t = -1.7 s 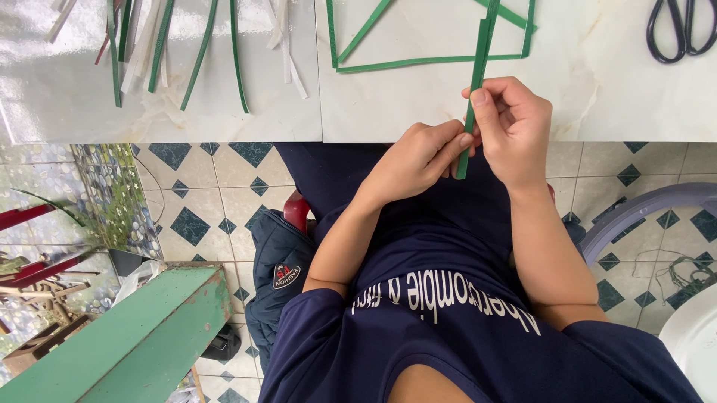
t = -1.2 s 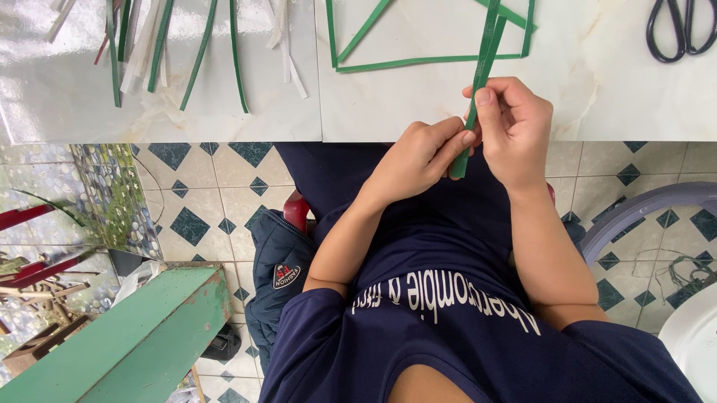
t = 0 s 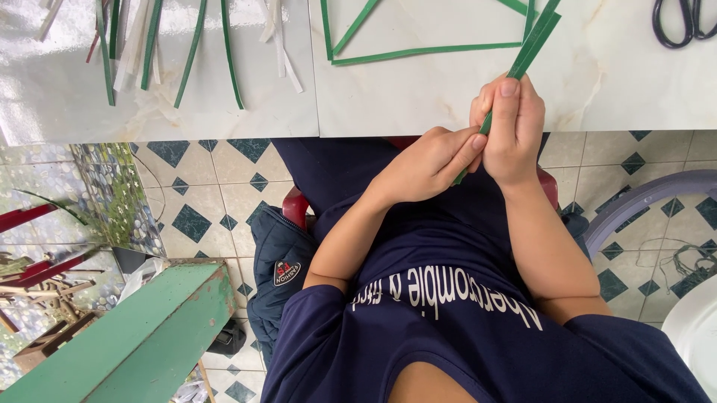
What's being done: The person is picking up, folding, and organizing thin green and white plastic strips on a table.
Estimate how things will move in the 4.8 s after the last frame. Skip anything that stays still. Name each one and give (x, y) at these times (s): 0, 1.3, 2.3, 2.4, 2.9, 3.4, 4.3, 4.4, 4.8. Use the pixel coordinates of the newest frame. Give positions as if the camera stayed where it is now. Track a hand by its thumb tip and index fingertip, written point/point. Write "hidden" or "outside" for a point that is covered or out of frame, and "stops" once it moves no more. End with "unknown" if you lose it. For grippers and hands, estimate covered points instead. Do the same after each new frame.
pair of green plastic strips: (511, 78) (504, 81) (599, 93) (597, 89) (587, 68) (528, 42) (546, 49) (545, 51) (523, 55)
left hand: (481, 142)/(471, 171) (485, 155)/(480, 168) (501, 167)/(486, 184) (499, 163)/(487, 179) (495, 151)/(480, 162) (477, 119)/(476, 134) (469, 91)/(469, 93) (473, 85)/(472, 91) (469, 90)/(454, 104)
right hand: (508, 81)/(489, 106) (492, 87)/(484, 99) (610, 95)/(566, 101) (603, 88)/(560, 93) (588, 66)/(547, 78) (518, 58)/(492, 67) (526, 59)/(502, 77) (521, 62)/(499, 81) (497, 79)/(481, 88)

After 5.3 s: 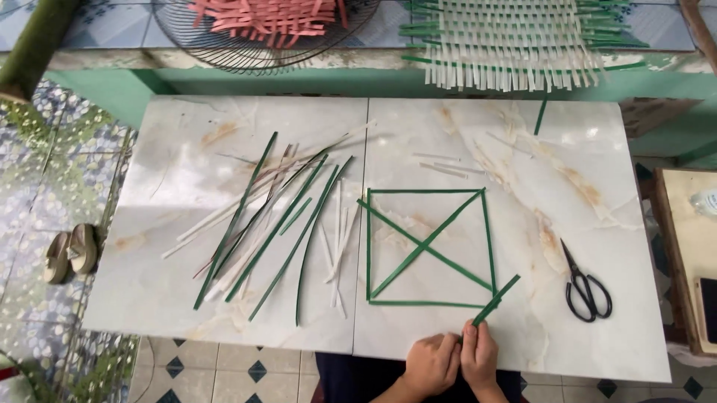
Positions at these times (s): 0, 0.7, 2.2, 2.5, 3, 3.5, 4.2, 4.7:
pair of green plastic strips: (488, 310) (464, 249) (451, 162) stops
left hand: (459, 346)/(453, 351) (444, 275)/(446, 266) (445, 183)/(444, 186) (451, 180)/(450, 180) (451, 181)/(451, 182) (452, 181)/(452, 182) (450, 179)/(451, 181) (448, 177)/(448, 175)
right hand: (472, 325)/(467, 333) (454, 267)/(441, 269) (451, 169)/(442, 167) (459, 167)/(454, 163) stops

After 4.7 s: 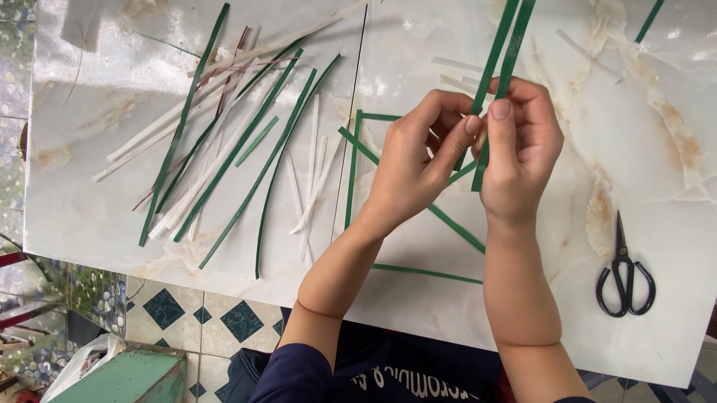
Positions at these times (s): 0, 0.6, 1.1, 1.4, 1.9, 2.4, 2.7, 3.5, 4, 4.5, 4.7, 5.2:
pair of green plastic strips: (495, 85) (496, 88) (506, 91) (501, 89) (503, 90) (490, 91) (476, 89) (517, 86) (502, 91) (646, 190) (640, 172) (416, 155)
left hand: (477, 122)/(478, 118) (477, 130)/(469, 133) (483, 136)/(479, 135) (478, 135)/(474, 131) (481, 139)/(474, 136) (487, 145)/(476, 148) (475, 138)/(454, 148) (455, 135)/(464, 141) (466, 139)/(455, 156) (279, 152)/(310, 141) (324, 147)/(354, 139) (263, 183)/(297, 175)
right hand: (500, 101)/(487, 90) (512, 96)/(497, 93) (504, 103)/(501, 116) (501, 104)/(497, 115) (507, 102)/(503, 112) (500, 106)/(494, 114) (480, 112)/(479, 126) (510, 101)/(484, 89) (483, 111)/(480, 112) (711, 162)/(663, 153) (706, 141)/(652, 146) (391, 176)/(412, 168)

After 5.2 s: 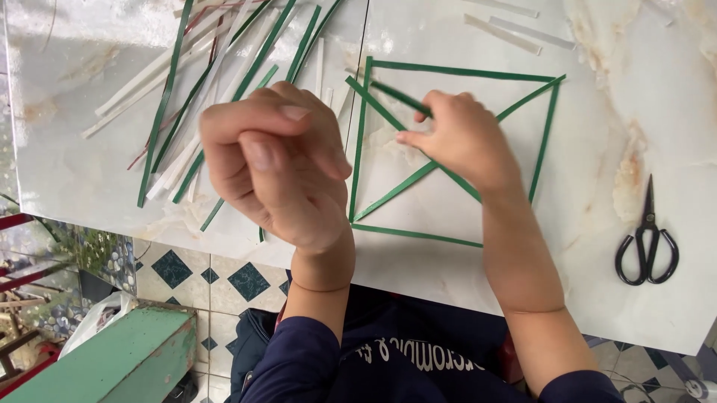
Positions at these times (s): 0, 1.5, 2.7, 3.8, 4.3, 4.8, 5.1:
pair of green plastic strips: (431, 112) hidden (523, 214) hidden hidden hidden hidden
green plastic strip: (360, 139) (360, 139) (415, 165) hidden hidden hidden hidden
green plastic strip: (543, 151) (543, 151) (536, 173) hidden hidden hidden hidden
green plastic strip: (426, 171) (426, 171) (439, 146) hidden hidden hidden hidden
left hand: (257, 136)/(299, 126) (397, 203)/(353, 162) (382, 220)/(382, 210) (379, 217)/(382, 219) (446, 179)/(436, 148) (485, 167)/(488, 136) (465, 173)/(472, 147)
right hand: (403, 136)/(426, 127) (601, 148)/(619, 141) (535, 246)/(532, 245) (511, 141)/(525, 143) (555, 187)/(535, 181) (541, 174)/(524, 163) (551, 182)/(568, 154)

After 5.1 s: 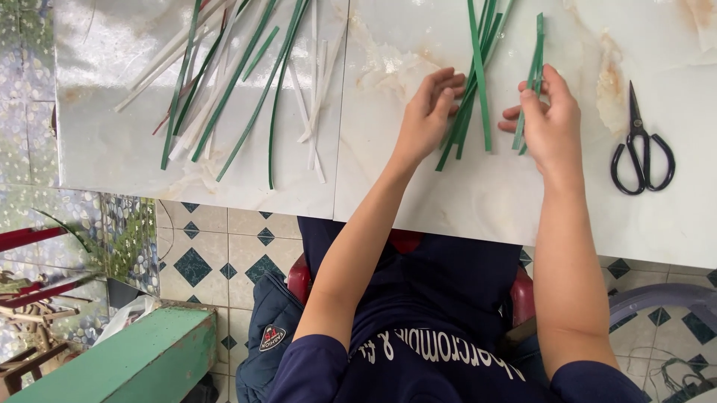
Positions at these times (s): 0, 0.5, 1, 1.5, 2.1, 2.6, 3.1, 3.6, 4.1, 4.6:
left hand: (448, 90)/(454, 71) (459, 99)/(459, 77) (449, 125)/(449, 96) (428, 234)/(418, 198) (349, 300)/(359, 267) (342, 267)/(356, 235) stops
right hand: (530, 90)/(545, 68) (511, 86)/(519, 62) (509, 86)/(523, 74) (525, 85)/(521, 76) (506, 85)/(501, 68) (521, 86)/(522, 65) (512, 89)/(519, 75) (516, 92)/(529, 76) (513, 95)/(495, 89) (513, 99)/(520, 77)

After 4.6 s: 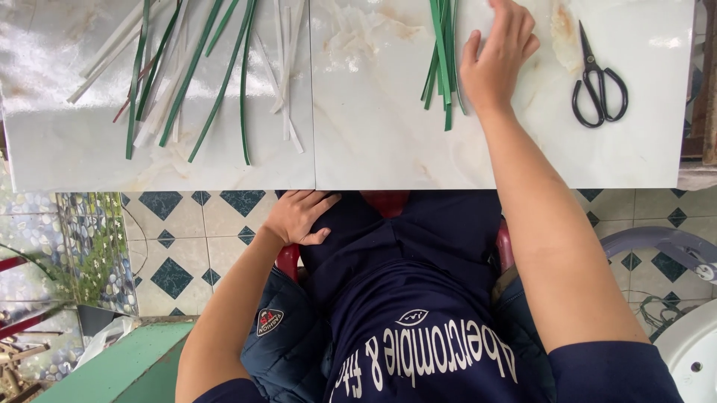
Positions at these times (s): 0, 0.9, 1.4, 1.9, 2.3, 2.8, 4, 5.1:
left hand: (331, 229)/(338, 197) (332, 224)/(339, 195) (328, 223)/(339, 198) (328, 227)/(340, 200) (328, 226)/(339, 202) (328, 222)/(340, 197) (331, 221)/(342, 195) (343, 131)/(338, 107)
right hand: (479, 37)/(483, 12) outside outside outside outside outside outside outside

